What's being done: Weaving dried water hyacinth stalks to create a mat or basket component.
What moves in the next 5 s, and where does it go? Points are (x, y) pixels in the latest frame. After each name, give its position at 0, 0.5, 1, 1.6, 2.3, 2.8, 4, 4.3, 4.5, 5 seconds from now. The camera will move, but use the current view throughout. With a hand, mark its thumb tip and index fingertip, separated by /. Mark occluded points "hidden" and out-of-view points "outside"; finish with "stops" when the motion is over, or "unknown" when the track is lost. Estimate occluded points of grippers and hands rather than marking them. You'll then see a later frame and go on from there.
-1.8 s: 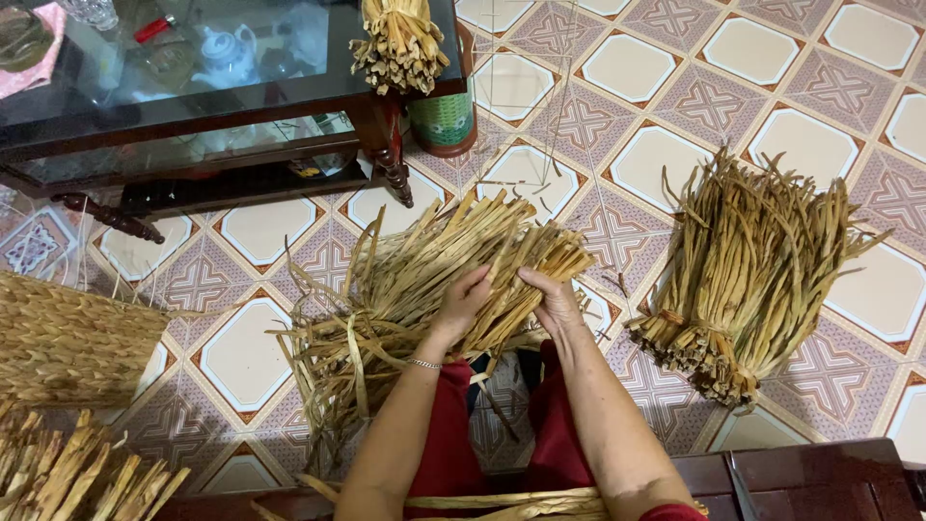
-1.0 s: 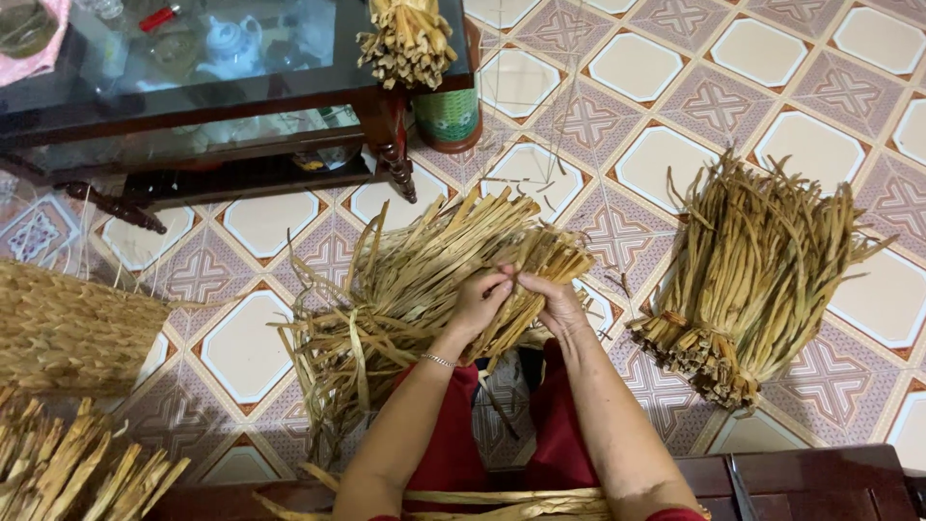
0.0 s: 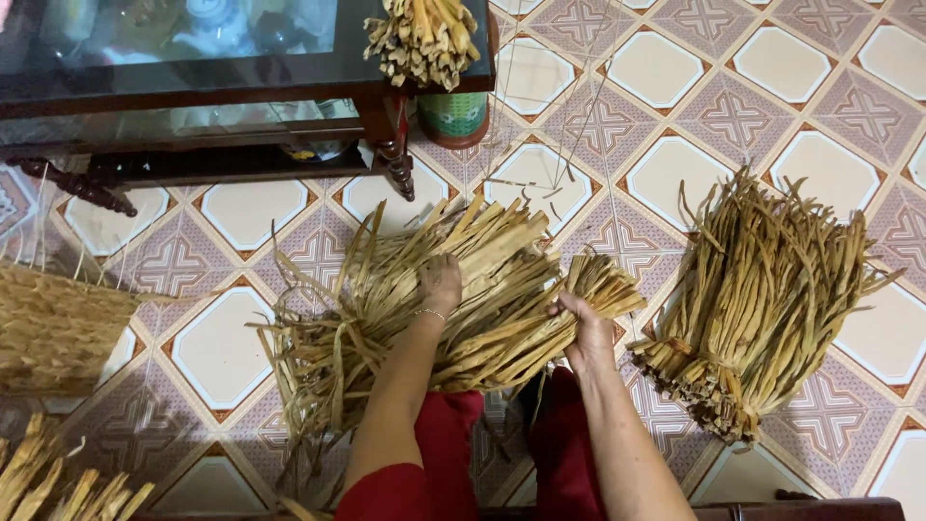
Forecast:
left hand: (451, 279)/(448, 256) (458, 280)/(448, 251) (493, 321)/(491, 298) (498, 315)/(486, 305) (493, 322)/(487, 300) (501, 332)/(493, 286) (499, 317)/(504, 318) (495, 325)/(489, 332) (473, 284)/(474, 279) (480, 268)/(454, 250)
right hand: (563, 298)/(564, 295) (561, 288)/(561, 276) (547, 294)/(545, 281) (566, 291)/(563, 286) (557, 306)/(555, 282) (573, 299)/(576, 274) (557, 304)/(556, 284) (562, 306)/(554, 280) (562, 302)/(560, 284) (552, 309)/(550, 305)

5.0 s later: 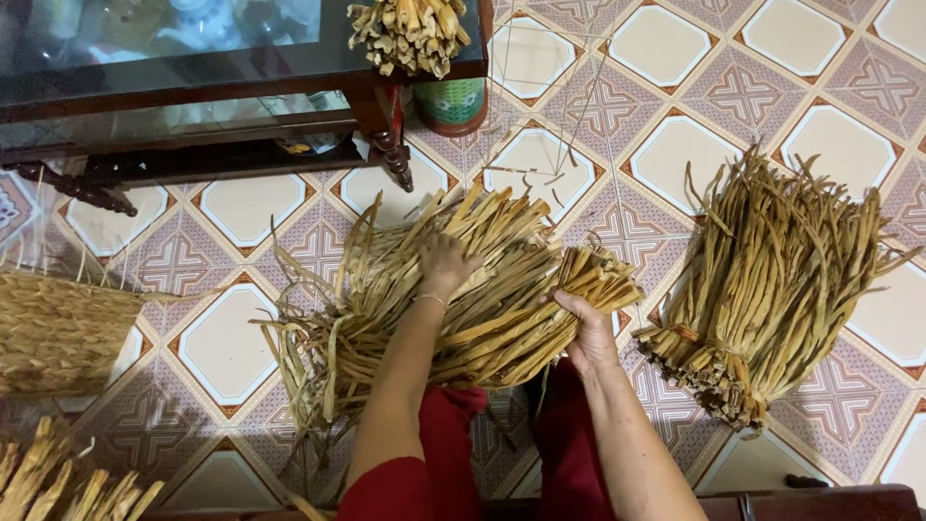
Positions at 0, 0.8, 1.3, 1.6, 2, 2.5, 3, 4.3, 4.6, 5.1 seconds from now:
bunch of long dried water hyacinth stalks: (528, 330) (518, 321) (517, 316) (516, 315) (513, 318) (513, 325) (507, 325) stops
left hand: (483, 258)/(457, 241) (495, 278)/(496, 275) (498, 283)/(497, 288) (494, 289)/(510, 271) (492, 299)/(507, 286) (429, 250)/(425, 231) (438, 250)/(433, 239) (472, 306)/(475, 292) (471, 306)/(477, 299) (470, 291)/(472, 277)
right hand: (557, 299)/(555, 295) (546, 290)/(544, 261) (545, 289)/(548, 265) (544, 287)/(543, 275) (538, 289)/(530, 264) (542, 292)/(540, 280) (539, 287)/(540, 268) (548, 295)/(541, 277) (545, 294)/(539, 282) (537, 297)/(533, 280)

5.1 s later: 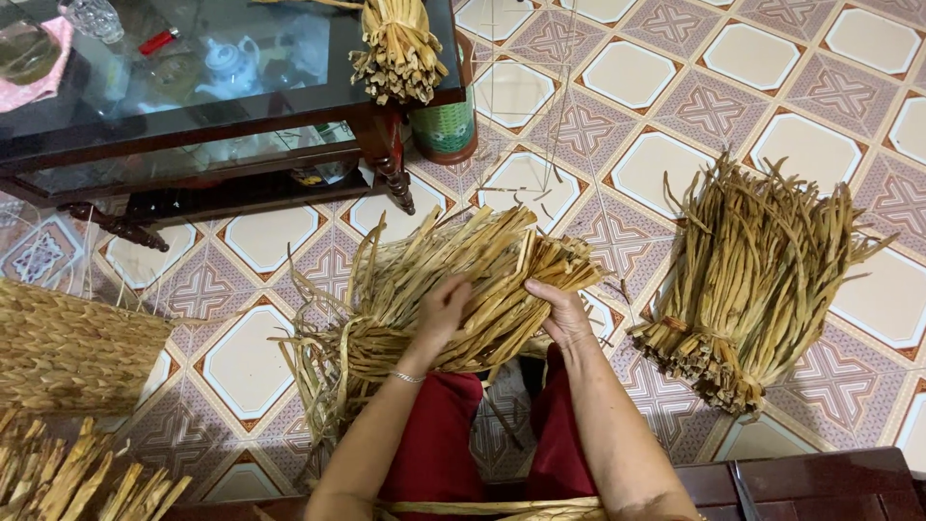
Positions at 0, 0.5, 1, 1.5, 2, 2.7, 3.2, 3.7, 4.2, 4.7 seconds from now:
bunch of long dried water hyacinth stalks: (503, 311) (505, 290) (429, 247) (189, 245) (78, 268) (153, 247) outside (205, 265) (321, 250) (436, 312)
left hand: (469, 288)/(471, 277) (522, 328)/(488, 264) (432, 258)/(414, 232) (181, 196)/(90, 164) outside outside outside (201, 144)/(40, 48) (286, 177)/(254, 119) (253, 358)/(280, 279)
right hand: (529, 285)/(526, 274) (508, 270)/(509, 250) (464, 276)/(487, 218) (507, 309)/(504, 289) (480, 346)/(477, 325) (299, 357)/(300, 235) (475, 299)/(475, 290) (327, 377)/(363, 152) (308, 349)/(333, 208) (443, 265)/(423, 242)

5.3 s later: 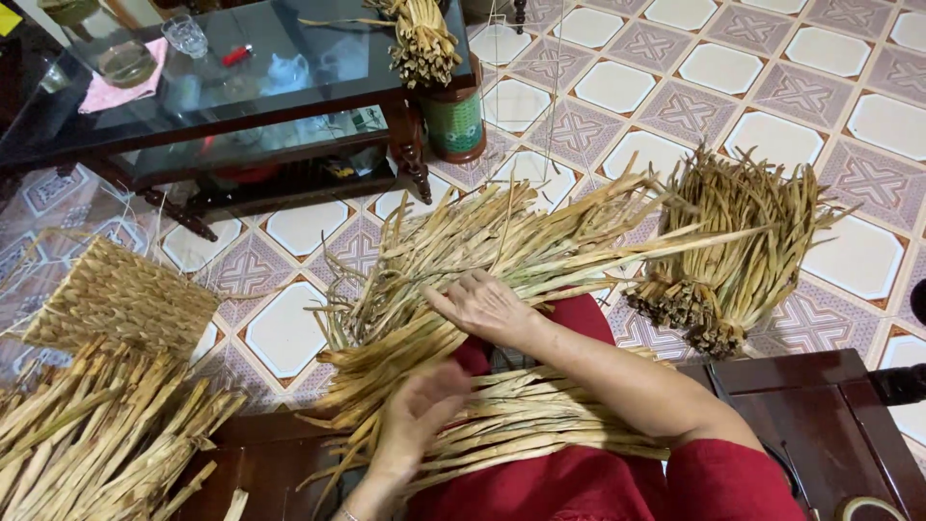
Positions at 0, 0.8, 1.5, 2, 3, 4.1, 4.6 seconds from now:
bunch of long dried water hyacinth stalks: (477, 297) (420, 268) (503, 299) (513, 302) (467, 287) (459, 295) (451, 300)
black scissors: (728, 405) (728, 405) (728, 405) (728, 405) (723, 455) (723, 394) (692, 306)
left hand: (458, 403)/(454, 366) (430, 288)/(422, 272) (473, 364)/(463, 311) (511, 348)/(507, 279) (487, 314)/(479, 283) (458, 337)/(458, 306) (448, 345)/(451, 314)
right hand: (458, 304)/(429, 283) (444, 361)/(450, 329) (523, 257)/(519, 236) (530, 276)/(521, 266) (706, 477)/(728, 466) (715, 402)/(701, 425) (675, 298)/(645, 325)

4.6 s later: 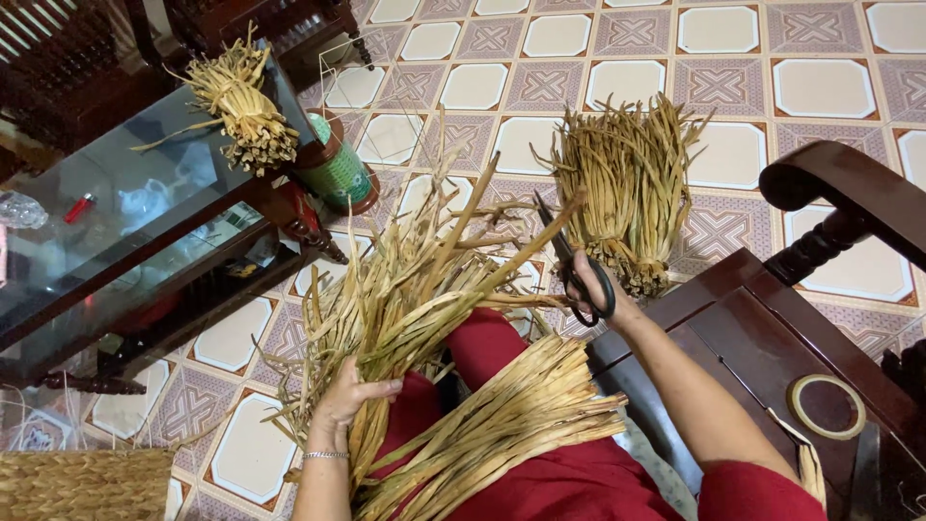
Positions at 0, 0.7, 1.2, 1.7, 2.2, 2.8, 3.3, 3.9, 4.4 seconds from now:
bunch of long dried water hyacinth stalks: (383, 340) (375, 344) (386, 358) (389, 353) (386, 347) (377, 343) (378, 344) (376, 353) (373, 356)
black scissors: (569, 260) (569, 276) (552, 255) (552, 267) (552, 272) (586, 273) (571, 294) (541, 279) (550, 291)
left hand: (395, 385)/(391, 352) (385, 390)/(377, 350) (391, 404)/(387, 361) (398, 400)/(398, 365) (395, 391)/(389, 354) (384, 387)/(374, 352) (385, 388)/(379, 355) (382, 398)/(376, 362) (383, 403)/(381, 367)
right hand: (577, 250)/(566, 284) (568, 297)/(568, 264) (550, 279)/(555, 246) (544, 282)/(546, 263) (552, 285)/(550, 276) (595, 270)/(597, 303) (584, 285)/(586, 326) (570, 268)/(528, 296) (577, 280)/(551, 316)

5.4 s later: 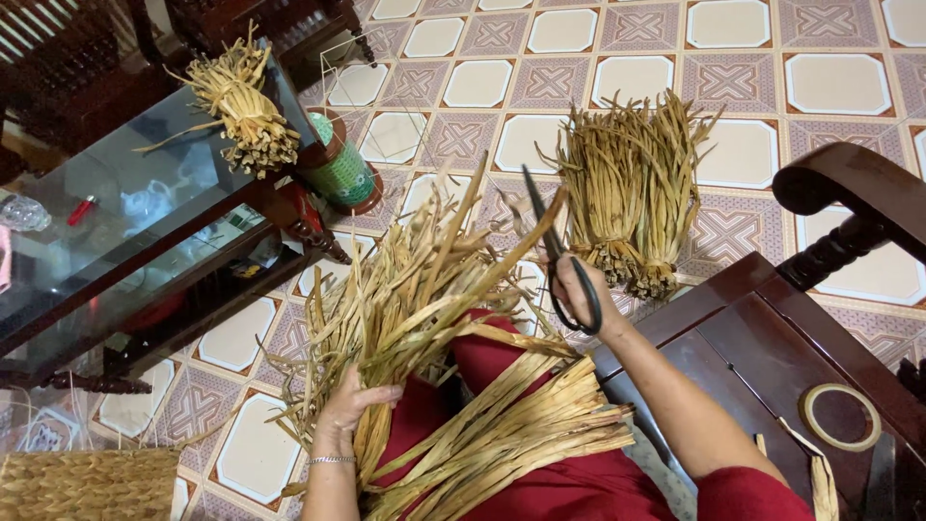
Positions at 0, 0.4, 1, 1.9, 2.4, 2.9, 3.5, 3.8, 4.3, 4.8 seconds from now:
bunch of long dried water hyacinth stalks: (388, 347) (388, 332) (398, 336) (408, 351) (412, 354) (412, 353) (413, 351) (415, 351) (412, 364) (411, 365)
black scissors: (554, 253) (589, 296) (604, 267) (615, 264) (566, 306) (558, 302) (579, 277) (580, 279) (559, 312) (563, 293)
left hand: (398, 391)/(396, 362) (403, 372)/(395, 351) (413, 371)/(407, 347) (420, 362)/(415, 337) (414, 363)/(412, 328) (420, 365)/(415, 326) (422, 359)/(415, 327) (426, 360)/(419, 329) (419, 352)/(421, 326) (422, 353)/(424, 329)
right hand: (561, 263)/(544, 270) (591, 325)/(585, 275) (598, 287)/(600, 251) (607, 286)/(606, 275) (576, 337)/(572, 289) (564, 333)/(563, 289) (576, 303)/(586, 262) (576, 303)/(578, 277) (567, 350)/(566, 288) (567, 332)/(566, 296)

